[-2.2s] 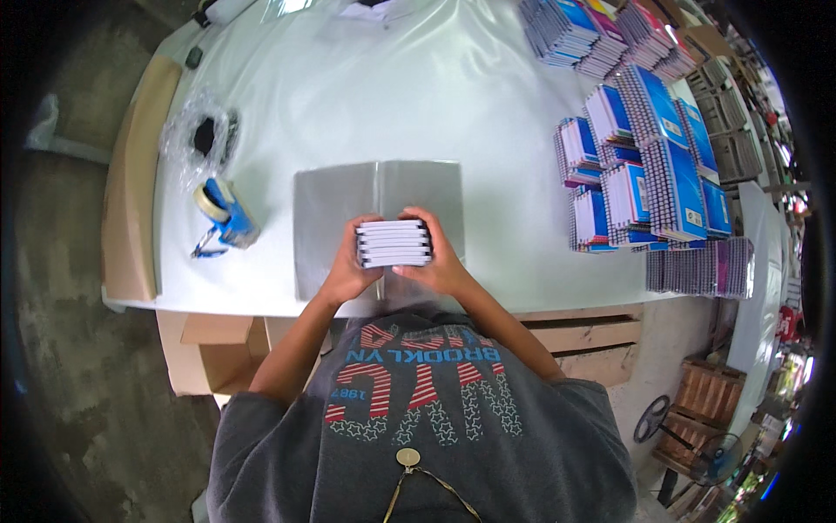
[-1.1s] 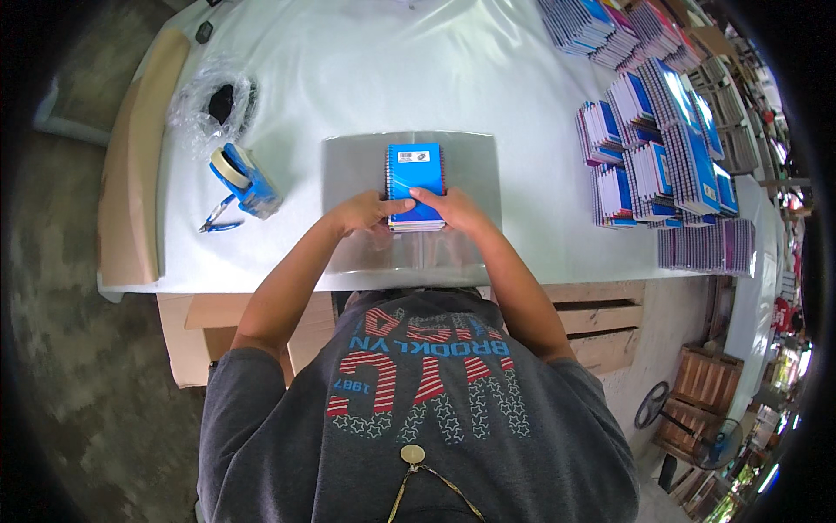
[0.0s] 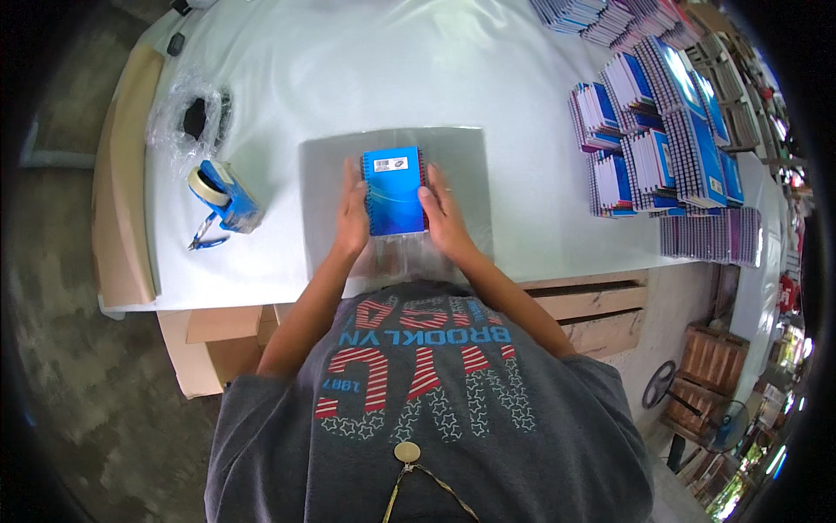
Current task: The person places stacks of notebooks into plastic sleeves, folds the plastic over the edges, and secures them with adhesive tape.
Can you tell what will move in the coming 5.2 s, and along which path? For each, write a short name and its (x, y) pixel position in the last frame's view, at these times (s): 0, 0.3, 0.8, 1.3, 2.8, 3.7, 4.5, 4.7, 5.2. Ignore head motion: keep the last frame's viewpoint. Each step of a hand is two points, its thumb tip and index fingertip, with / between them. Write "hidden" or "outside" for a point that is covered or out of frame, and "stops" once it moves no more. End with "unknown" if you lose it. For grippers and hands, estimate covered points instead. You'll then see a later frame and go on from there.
left hand: (361, 190)/(343, 162) (335, 209)/(306, 198) (330, 204)/(311, 186) (335, 199)/(317, 179) (398, 212)/(389, 165) (355, 107)/(353, 106) (392, 196)/(378, 153) (389, 202)/(359, 165) (257, 220)/(235, 214)
right hand: (419, 196)/(434, 167) (463, 203)/(482, 183) (465, 199)/(479, 177) (461, 203)/(463, 176) (398, 209)/(407, 211) (385, 204)/(394, 201) (385, 209)/(387, 204) (392, 208)/(401, 210) (410, 216)/(404, 209)

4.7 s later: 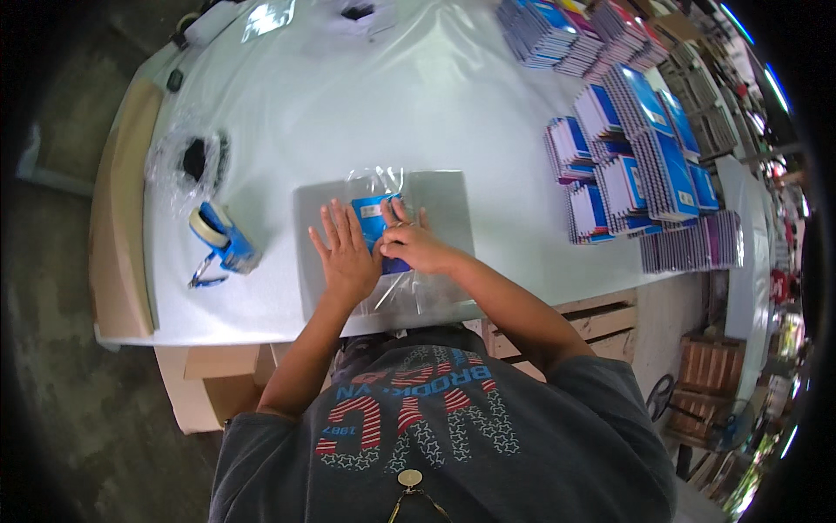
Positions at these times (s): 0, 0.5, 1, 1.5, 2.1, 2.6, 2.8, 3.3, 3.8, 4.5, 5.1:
stack of blue spiral notebooks: (381, 234) (385, 235) (382, 236) (382, 238) (386, 236) (382, 220) stops
clear plastic sleeve: (387, 241) (388, 241) (385, 242) (385, 244) (386, 239) (381, 218) (382, 217) (377, 214) (375, 216) stops
left hand: (379, 246)/(350, 211) (256, 263)/(235, 257) (220, 265)/(228, 260) (350, 226)/(348, 238) (376, 228)/(350, 206) (368, 239)/(348, 216) (397, 244)/(374, 218) (374, 200)/(322, 161) (382, 247)/(389, 231) (227, 247)/(234, 254) (302, 218)/(327, 238)
right hand: (383, 251)/(391, 253) (399, 258)/(394, 251) (392, 261)/(374, 211) (391, 258)/(375, 208) (395, 232)/(411, 192) (387, 208)/(395, 183) (391, 207)/(399, 182) (387, 247)/(376, 220) (390, 234)/(392, 202) (392, 234)/(388, 207) (391, 236)/(385, 208)

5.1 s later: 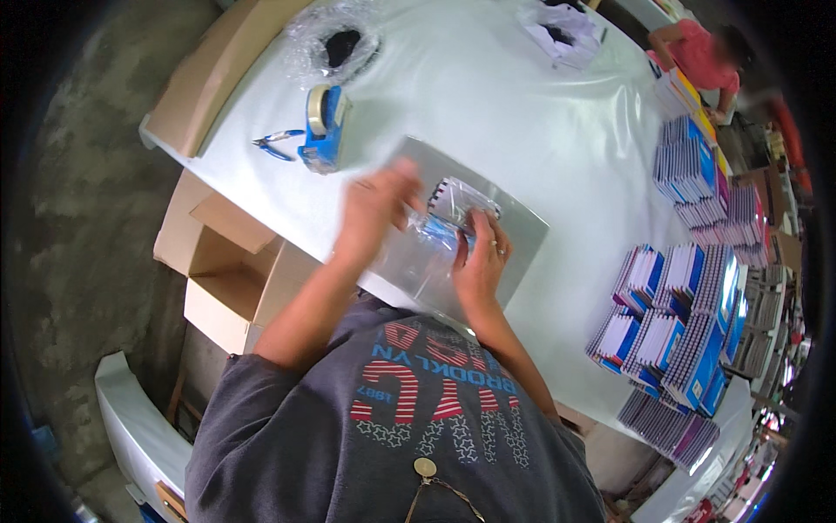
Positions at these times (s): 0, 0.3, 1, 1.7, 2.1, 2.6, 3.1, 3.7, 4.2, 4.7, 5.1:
stack of blue spiral notebooks: (460, 214) (456, 216) (443, 195) stops
clear plastic sleeve: (460, 214) (456, 216) (443, 195) stops
left hand: (408, 163)/(414, 195) (450, 231)/(437, 254) (416, 211)/(418, 181) (381, 178)/(385, 115) (433, 199)/(429, 161) (451, 235)/(454, 197) (465, 170)/(470, 133) (432, 219)/(448, 214) (313, 129)/(310, 145) (305, 179)/(311, 179) (441, 188)/(443, 222)
right hand: (461, 235)/(476, 210) (460, 242)/(469, 212) (462, 243)/(496, 182) (464, 227)/(525, 193) (436, 202)/(483, 178) (467, 207)/(502, 191) (438, 221)/(442, 195) (450, 220)/(470, 196) (448, 216)/(465, 200) stops

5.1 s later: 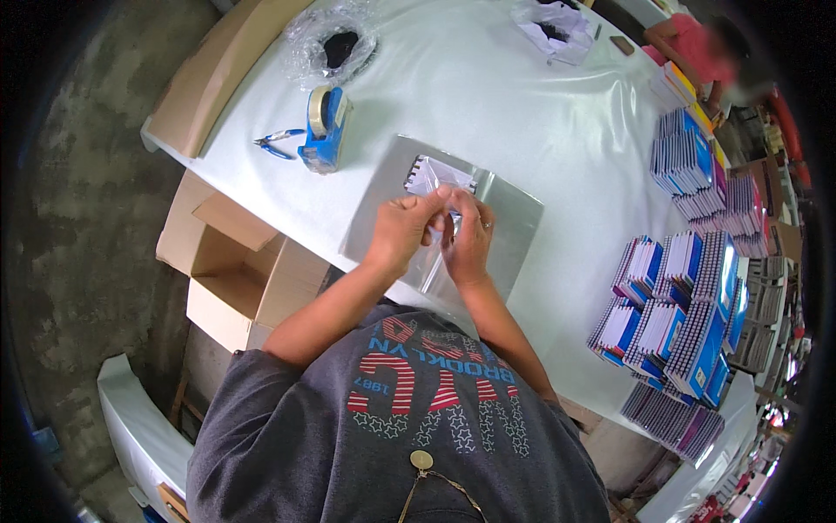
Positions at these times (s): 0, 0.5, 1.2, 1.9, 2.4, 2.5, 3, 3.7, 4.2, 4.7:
stack of blue spiral notebooks: (439, 191) (430, 192) (579, 382) (702, 436) (706, 428) (707, 425) (707, 429) (704, 438) stops
clear plastic sleeve: (439, 191) (430, 192) (579, 382) (702, 436) (706, 428) (707, 425) (707, 429) (704, 438) stops
left hand: (436, 181)/(439, 215) (417, 211)/(402, 228) (422, 201)/(419, 198) (481, 268)/(480, 259) (487, 284)/(487, 273) (486, 284)/(486, 272) (479, 287)/(478, 276) (490, 287)/(491, 277) (621, 408)/(636, 406) (479, 521)/outside
right hand: (444, 213)/(457, 190) (438, 219)/(439, 186) (576, 414)/(614, 395) (678, 439)/(700, 443) (707, 441)/(712, 460) (700, 434)/(705, 440) (703, 432)/(712, 447) (696, 432)/(716, 442) (679, 392)/(661, 373) (696, 383)/(677, 371)

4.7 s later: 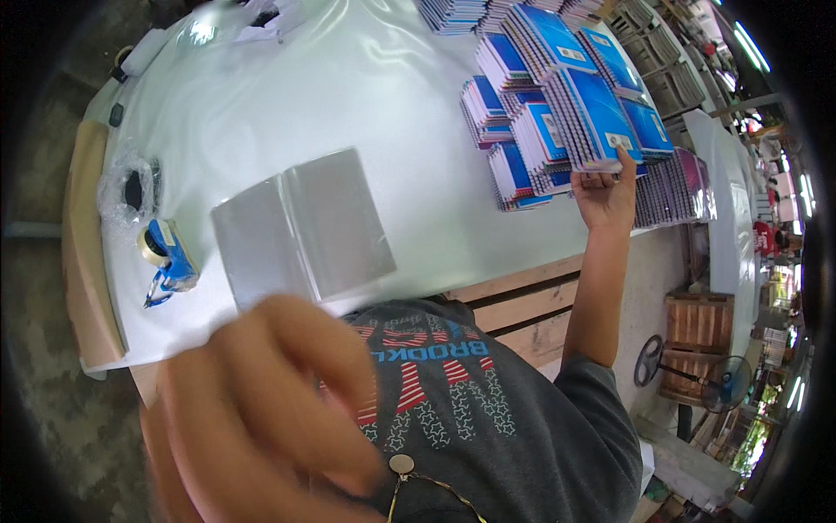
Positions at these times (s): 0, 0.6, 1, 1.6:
stack of blue spiral notebooks: (593, 119) (275, 254) (301, 246) (288, 231)
left hand: (285, 515)/outside (294, 282)/(260, 238) (308, 275)/(279, 243) (295, 242)/(280, 260)
right hand: (623, 145)/(598, 153) (300, 276)/(329, 190) (299, 280)/(307, 237) (285, 225)/(327, 240)

